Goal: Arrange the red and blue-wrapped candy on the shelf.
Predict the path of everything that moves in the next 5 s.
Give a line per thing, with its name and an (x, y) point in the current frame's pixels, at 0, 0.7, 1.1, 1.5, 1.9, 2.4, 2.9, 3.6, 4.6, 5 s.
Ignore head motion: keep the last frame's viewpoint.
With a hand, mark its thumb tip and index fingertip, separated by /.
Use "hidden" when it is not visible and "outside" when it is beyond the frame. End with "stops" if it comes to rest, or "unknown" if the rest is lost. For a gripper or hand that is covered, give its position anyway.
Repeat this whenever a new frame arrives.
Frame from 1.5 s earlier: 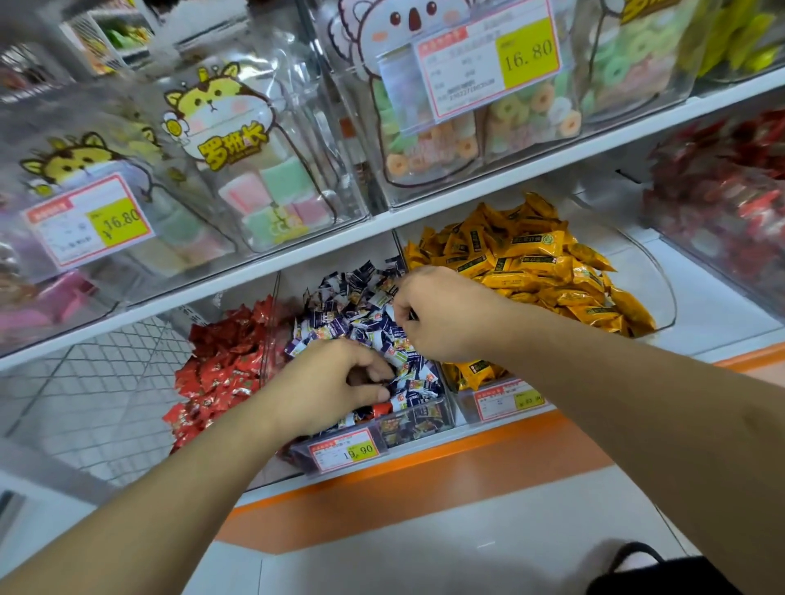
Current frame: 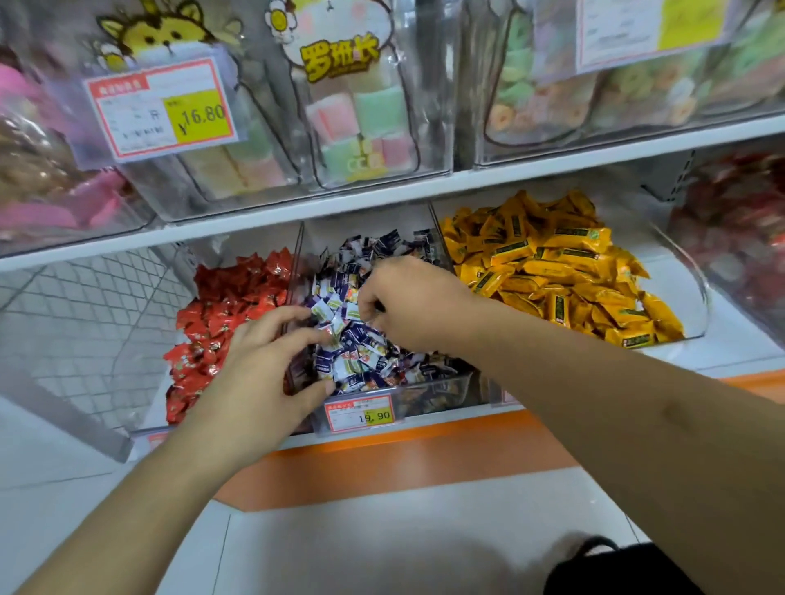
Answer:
left hand: (332, 387)/(335, 343) (337, 383)/(345, 346) (335, 383)/(343, 347) (337, 378)/(342, 341) (341, 374)/(340, 337) (241, 330)/(230, 306) (395, 382)/(406, 368) (373, 354)/(379, 348) (455, 379)/(457, 330) (428, 342)/(431, 333)
right hand: (387, 314)/(370, 325) (399, 363)/(374, 381) (398, 356)/(379, 383) (383, 370)/(361, 382) (367, 350)/(359, 349) (385, 286)/(366, 288) (433, 305)/(413, 302) (436, 307)/(414, 304) (441, 292)/(432, 259) (444, 295)/(435, 270)

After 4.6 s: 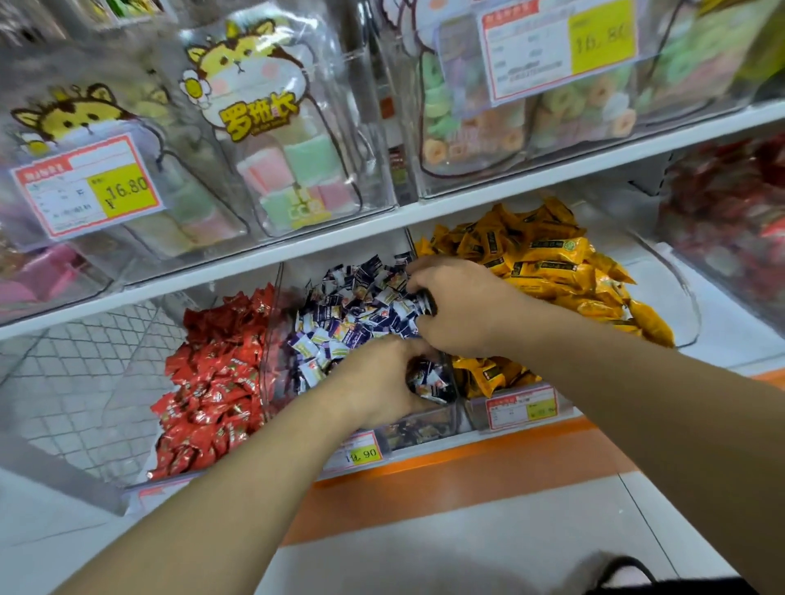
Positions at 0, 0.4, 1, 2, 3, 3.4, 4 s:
left hand: (441, 408)/(442, 356) (411, 372)/(413, 362) (416, 379)/(422, 351) (395, 341)/(384, 321) (389, 410)/(406, 382) (385, 395)/(389, 392) (399, 399)/(410, 370)
right hand: (418, 321)/(409, 287) (421, 323)/(412, 297) (422, 323)/(415, 300) stops

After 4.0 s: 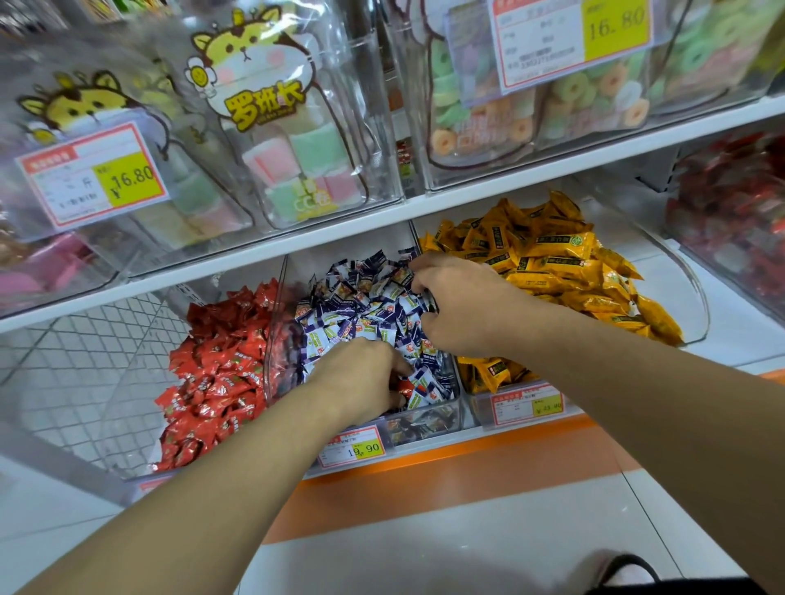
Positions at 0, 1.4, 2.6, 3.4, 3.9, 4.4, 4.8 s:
red-wrapped candy: (405, 388) hidden hidden (351, 393) (294, 368) hidden hidden
left hand: (403, 394)/(414, 365) (297, 412)/(302, 366) (305, 411)/(306, 386) (306, 411)/(309, 386) (314, 381)/(303, 355) (284, 372)/(282, 331) (434, 394)/(427, 347)
right hand: (428, 317)/(418, 300) (342, 419)/(314, 406) (356, 407)/(331, 399) (357, 377)/(349, 378) (302, 354)/(297, 355) (389, 319)/(378, 282) (400, 316)/(396, 267)

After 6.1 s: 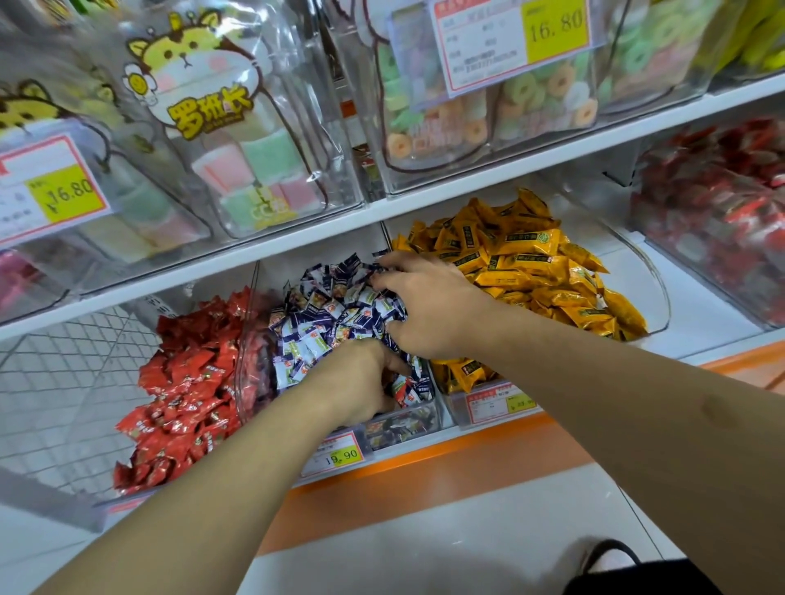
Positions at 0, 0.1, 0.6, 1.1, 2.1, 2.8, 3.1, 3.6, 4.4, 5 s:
red-wrapped candy: (401, 391) (401, 390) (384, 365) hidden hidden hidden hidden hidden hidden hidden
left hand: (394, 404)/(417, 370) (396, 404)/(419, 375) (376, 376)/(381, 367) (195, 377)/(186, 341) (400, 375)/(394, 365) (373, 420)/(392, 399) (372, 391)/(374, 370) (377, 360)/(385, 337) (385, 348)/(369, 321) (401, 383)/(400, 318)

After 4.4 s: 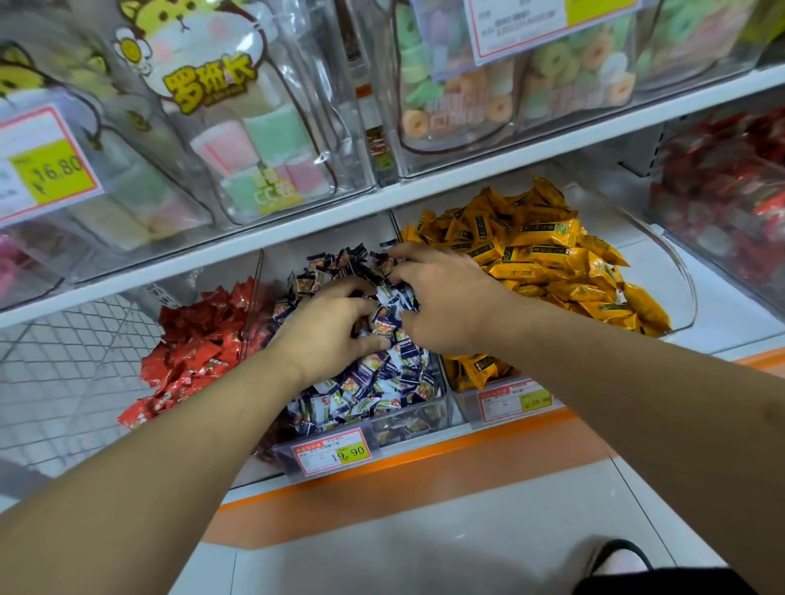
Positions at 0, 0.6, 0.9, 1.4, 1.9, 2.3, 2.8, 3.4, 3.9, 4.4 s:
left hand: (393, 343)/(377, 314) (410, 379)/(409, 312) (372, 344)/(385, 311) (352, 366)/(360, 313) (255, 373)/(238, 314) stops
right hand: (402, 315)/(388, 277) (396, 304)/(385, 278) (397, 309)/(387, 278) (385, 310)/(377, 267) (305, 414)/(280, 366) (346, 363)/(321, 334) (289, 432)/(286, 387) (341, 343)/(335, 326) (327, 416)/(301, 368) (343, 358)/(320, 327)

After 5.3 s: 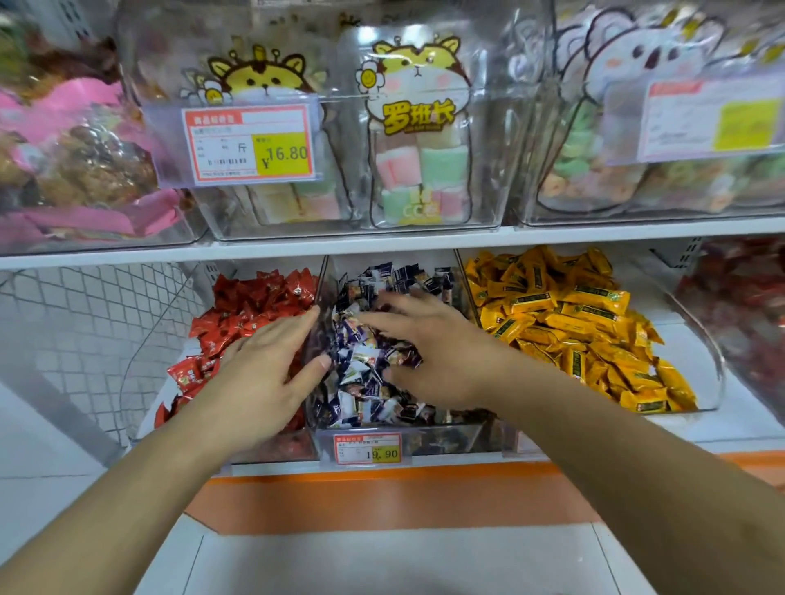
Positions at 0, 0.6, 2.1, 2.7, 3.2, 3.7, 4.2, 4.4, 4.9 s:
left hand: (326, 353)/(316, 300) (456, 386)/(459, 333) (528, 365)/(520, 307) (624, 386)/(641, 302) (613, 351)/(629, 288) (506, 329)/(513, 291) (433, 397)/(441, 334) (426, 375)/(431, 331) (454, 377)/(426, 320)
right hand: (381, 368)/(355, 301) (465, 323)/(464, 271) (550, 333)/(553, 267) (658, 308)/(625, 273) (662, 315)/(633, 264) (583, 292)/(572, 264) (460, 343)/(440, 303) (467, 343)/(449, 308) (465, 340)/(448, 308)

